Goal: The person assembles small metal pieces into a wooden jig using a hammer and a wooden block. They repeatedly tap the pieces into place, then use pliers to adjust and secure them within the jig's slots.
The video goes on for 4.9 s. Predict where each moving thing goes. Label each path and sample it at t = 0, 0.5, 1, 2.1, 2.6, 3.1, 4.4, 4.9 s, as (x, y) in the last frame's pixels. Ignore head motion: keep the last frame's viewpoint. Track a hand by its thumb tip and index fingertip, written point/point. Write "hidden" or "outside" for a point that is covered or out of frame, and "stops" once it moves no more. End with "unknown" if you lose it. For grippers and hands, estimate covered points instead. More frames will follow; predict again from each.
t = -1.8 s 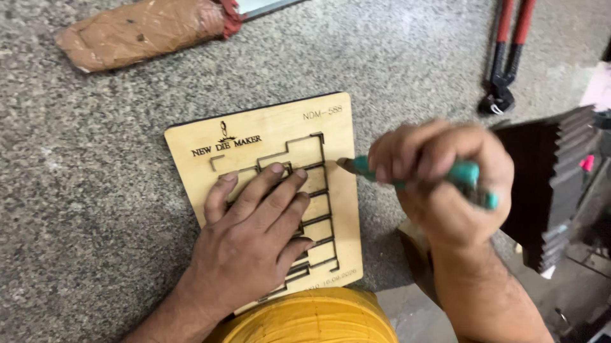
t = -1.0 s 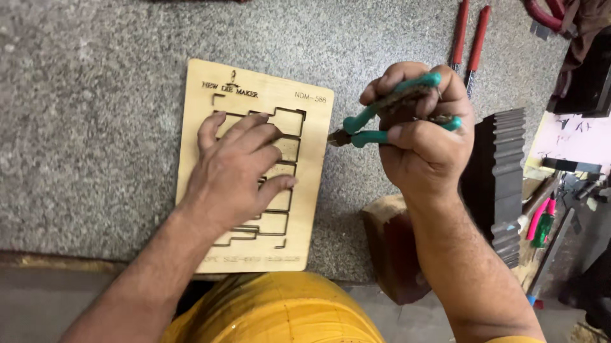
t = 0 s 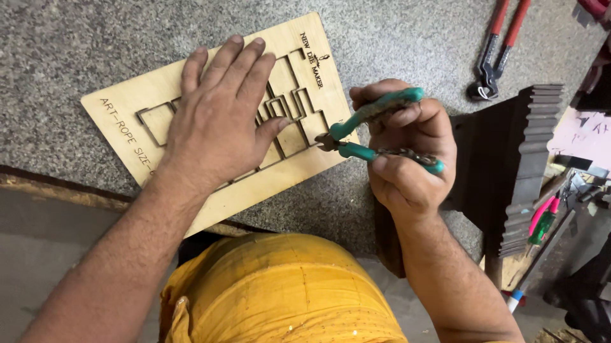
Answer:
wooden die board with metal strips: (227, 122) (230, 118) (228, 115) (228, 114) (231, 104) (234, 99) (242, 120) (230, 116)
teal-handled cutting pliers: (378, 133) (373, 141) (367, 136) (403, 117) (391, 72) (383, 68) (381, 68) (406, 103)
left hand: (286, 123)/(266, 54) (290, 123)/(267, 56) (288, 123)/(269, 56) (288, 122)/(267, 57) (289, 117)/(269, 54) (292, 114)/(268, 48) (207, 110)/(176, 75) (212, 60)/(203, 4)
right hand: (381, 164)/(396, 132) (379, 150)/(404, 150) (368, 162)/(401, 112) (412, 140)/(456, 60) (398, 97)/(449, 13) (395, 91)/(438, 32) (398, 81)/(443, 3) (427, 117)/(465, 55)

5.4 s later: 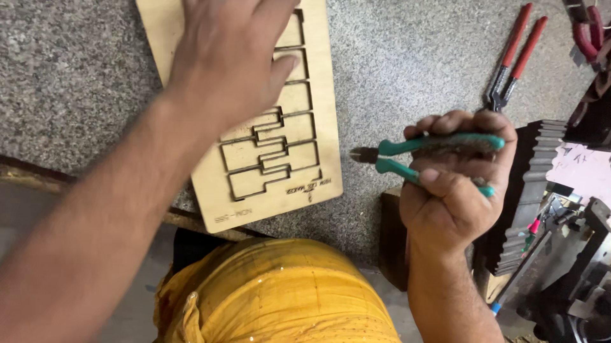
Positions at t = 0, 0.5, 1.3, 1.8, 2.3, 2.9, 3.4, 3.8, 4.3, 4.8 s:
wooden die board with metal strips: (250, 95) (251, 93) (256, 101) (259, 102) (259, 101) (261, 101) (262, 103) (261, 101) (261, 103) (255, 93)
teal-handled cutting pliers: (425, 160) (385, 172) (381, 155) (372, 148) (370, 139) (371, 138) (373, 125) (366, 128) (375, 126) (443, 171)
left hand: (291, 69)/(283, 22) (298, 189)/(287, 118) (297, 191)/(288, 125) (297, 195)/(286, 128) (294, 196)/(285, 130) (293, 195)/(286, 128) (293, 199)/(287, 128) (296, 198)/(288, 129) (297, 199)/(289, 134) (311, 202)/(289, 117)
right hand: (439, 177)/(479, 119) (379, 180)/(412, 161) (390, 172)/(407, 164) (383, 172)/(390, 154) (370, 154)/(375, 123) (372, 149)/(384, 130) (384, 144)/(370, 83) (374, 142)/(344, 112) (380, 139)/(354, 131) (452, 187)/(486, 147)

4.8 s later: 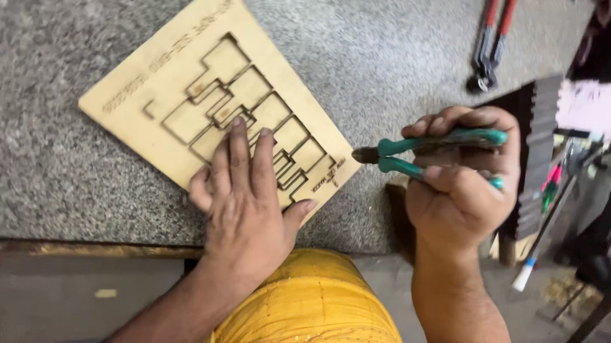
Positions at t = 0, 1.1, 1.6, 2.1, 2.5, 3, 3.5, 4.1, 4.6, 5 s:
wooden die board with metal strips: (227, 116) (320, 154) (325, 127) (325, 124) (326, 119) (327, 123) (315, 124) (312, 106) (307, 107) (302, 101)
teal-handled cutting pliers: (428, 156) (461, 126) (436, 106) (428, 104) (426, 106) (432, 104) (415, 100) (395, 99) (391, 81) (373, 71)
left hand: (308, 208)/(264, 132) (287, 110)/(284, 70) (283, 99)/(274, 71) (282, 99)/(271, 74) (283, 95)/(271, 69) (272, 82)/(269, 66) (264, 74)/(265, 64) (261, 66)/(265, 61) (257, 67)/(264, 60) (245, 71)/(261, 51)
right hand: (441, 172)/(467, 124) (462, 130)/(483, 129) (439, 140)/(469, 106) (433, 129)/(481, 83) (433, 129)/(471, 97) (444, 117)/(480, 81) (425, 115)/(475, 65) (399, 118)/(443, 95) (397, 96)/(453, 38) (377, 86)/(438, 28)

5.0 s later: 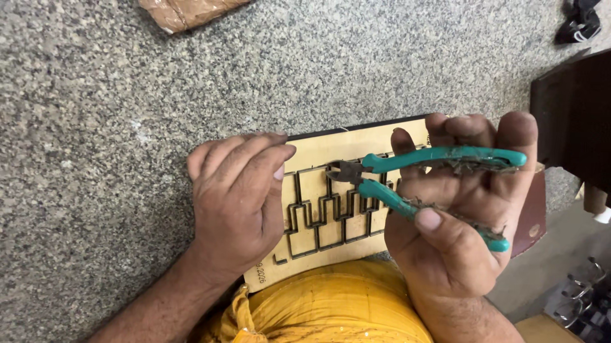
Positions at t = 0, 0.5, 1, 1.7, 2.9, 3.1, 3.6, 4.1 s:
wooden die board with metal strips: (339, 202) (343, 191) (343, 199) (333, 193) (330, 191) (327, 196) (325, 253) (342, 238)
teal-handled cutting pliers: (422, 185) (413, 194) (409, 195) (380, 191) (441, 210) (419, 201) (392, 94) (402, 120)
left hand: (273, 171)/(288, 149) (274, 169)/(289, 143) (271, 172)/(289, 147) (260, 164)/(279, 127) (260, 161)/(276, 125) (257, 159)/(274, 125) (242, 198)/(253, 173) (257, 230)/(236, 213)
right hand: (428, 220)/(513, 122) (408, 219)/(480, 196) (412, 214)/(481, 196) (372, 236)/(444, 174) (431, 229)/(505, 226) (445, 229)/(516, 219) (375, 129)/(432, 78) (469, 226)/(541, 178)

